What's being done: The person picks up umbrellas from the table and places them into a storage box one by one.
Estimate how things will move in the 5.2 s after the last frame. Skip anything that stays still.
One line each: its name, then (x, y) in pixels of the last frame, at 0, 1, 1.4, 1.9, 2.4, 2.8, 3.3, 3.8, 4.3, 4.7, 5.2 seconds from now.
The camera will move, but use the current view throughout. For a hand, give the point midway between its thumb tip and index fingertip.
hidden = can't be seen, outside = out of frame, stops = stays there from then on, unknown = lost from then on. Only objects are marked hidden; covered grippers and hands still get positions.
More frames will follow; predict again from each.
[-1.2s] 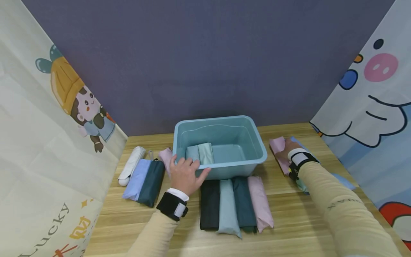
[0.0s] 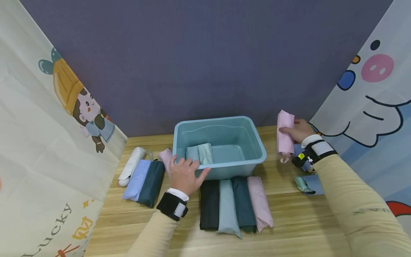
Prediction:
pink folded umbrella: (286, 133) (264, 113) (240, 117) (221, 131) (220, 145) (221, 152) (220, 154) stops
right hand: (291, 125) (269, 103) (242, 110) (221, 126) (221, 140) (221, 149) (220, 156) (221, 155) (221, 156) (217, 158) (221, 157)

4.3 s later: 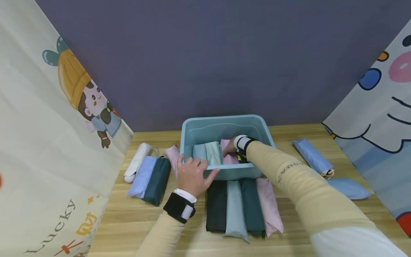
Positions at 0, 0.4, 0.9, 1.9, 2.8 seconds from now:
right hand: (230, 155) (226, 158) (230, 157) (233, 155) (244, 122)

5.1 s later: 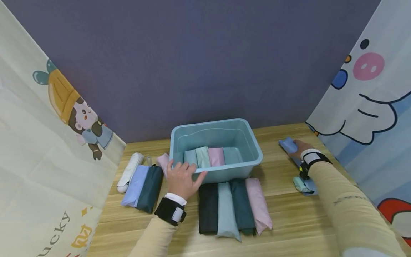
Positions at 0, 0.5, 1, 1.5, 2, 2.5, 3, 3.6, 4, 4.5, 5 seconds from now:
periwinkle blue folded umbrella: (293, 152) (288, 152) (275, 154) (274, 154) (275, 154) (276, 148) (282, 127) (261, 111) (236, 116) (220, 133) (220, 145)
right hand: (297, 148) (291, 149) (277, 149) (276, 149) (276, 149) (280, 140) (287, 117) (266, 97) (239, 102) (219, 121) (217, 134)

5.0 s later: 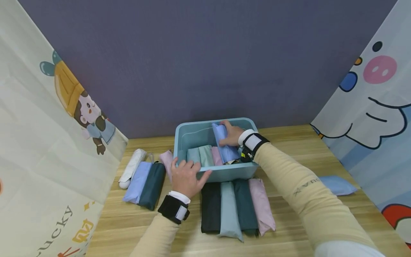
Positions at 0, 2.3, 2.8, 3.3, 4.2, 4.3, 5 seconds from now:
periwinkle blue folded umbrella: (225, 144) hidden hidden (229, 155) (233, 154) stops

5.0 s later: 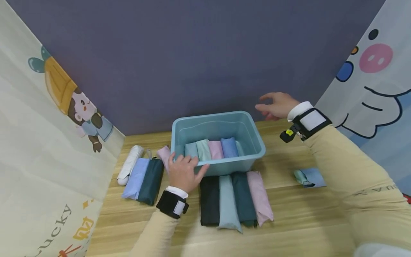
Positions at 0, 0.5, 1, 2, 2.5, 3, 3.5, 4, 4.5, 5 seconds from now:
gray-blue sleeved umbrella with mint end: (316, 178) (316, 178) (316, 178) (307, 177) (296, 173) (288, 170) (293, 171) (291, 171) (292, 160) (292, 149)
right hand: (261, 102) (281, 125) (290, 163) (298, 177) (279, 159) (280, 150) (279, 157) (280, 158) (283, 147) (283, 138)

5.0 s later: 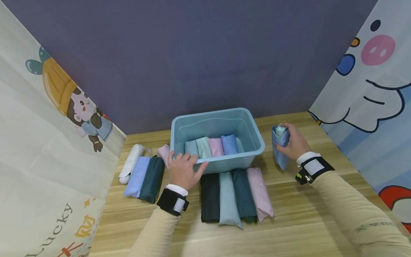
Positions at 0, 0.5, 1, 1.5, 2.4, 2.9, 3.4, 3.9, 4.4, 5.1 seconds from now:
gray-blue sleeved umbrella with mint end: (280, 147) (279, 149) (279, 148) (279, 147) (283, 127) (274, 103) (245, 107) (237, 128) (236, 138) (237, 143)
right hand: (283, 135) (282, 139) (283, 138) (281, 137) (289, 111) (277, 82) (242, 85) (231, 108) (234, 122) (238, 132)

